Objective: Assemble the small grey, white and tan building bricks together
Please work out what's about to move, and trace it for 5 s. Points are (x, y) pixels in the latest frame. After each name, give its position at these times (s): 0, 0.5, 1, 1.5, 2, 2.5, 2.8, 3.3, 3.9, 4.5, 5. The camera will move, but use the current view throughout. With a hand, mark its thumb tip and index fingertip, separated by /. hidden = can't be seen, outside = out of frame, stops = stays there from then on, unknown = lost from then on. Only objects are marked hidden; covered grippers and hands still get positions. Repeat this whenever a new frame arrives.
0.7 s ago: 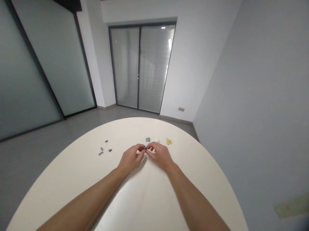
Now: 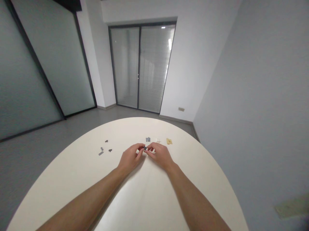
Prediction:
dark grey square brick assembly: (145, 148) (145, 149) (145, 148) (144, 151) (143, 153) (143, 153) (143, 154) hidden hidden (139, 138) (139, 138)
small dark grey angled brick: (111, 150) (111, 150) (111, 150) (111, 150) (111, 150) (111, 150) (111, 150) (111, 150) (111, 150) (111, 150) (118, 151)
left hand: (142, 149)/(145, 147) (142, 149)/(145, 147) (142, 149)/(144, 148) (142, 151)/(144, 151) (141, 153)/(144, 151) (141, 152)/(144, 151) (141, 155)/(144, 155) (141, 155)/(144, 144) (143, 150)/(141, 138) (135, 148)/(131, 139) (128, 145)/(121, 139)

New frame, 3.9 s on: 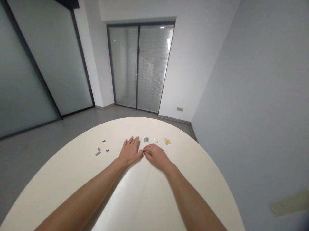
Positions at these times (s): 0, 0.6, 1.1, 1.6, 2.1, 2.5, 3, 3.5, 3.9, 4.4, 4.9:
small dark grey angled brick: (108, 151) (108, 151) (115, 152) (123, 152) (130, 153) (136, 155) (140, 154) (140, 153) (140, 151) stops
left hand: (141, 150)/(139, 138) (133, 148)/(129, 140) (126, 145)/(118, 139) (140, 155)/(138, 144) (129, 154)/(134, 146) (135, 155)/(139, 155) (139, 155)/(141, 154) (140, 154)/(141, 154) (139, 151)/(140, 152) stops

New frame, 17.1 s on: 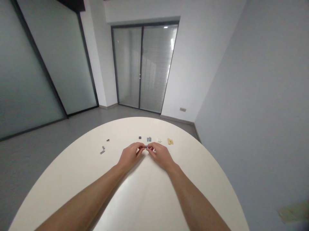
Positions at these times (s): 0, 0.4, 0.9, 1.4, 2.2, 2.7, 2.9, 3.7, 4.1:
small dark grey angled brick: (146, 147) (146, 148) (146, 148) (146, 149) (136, 141) (137, 140) (138, 140) (139, 140) hidden
left hand: (143, 149)/(144, 148) (143, 149)/(144, 149) (143, 150)/(145, 147) (143, 150)/(145, 149) (136, 141)/(136, 141) (137, 140)/(137, 141) (138, 140)/(137, 141) (126, 145)/(117, 138) (143, 151)/(140, 140)

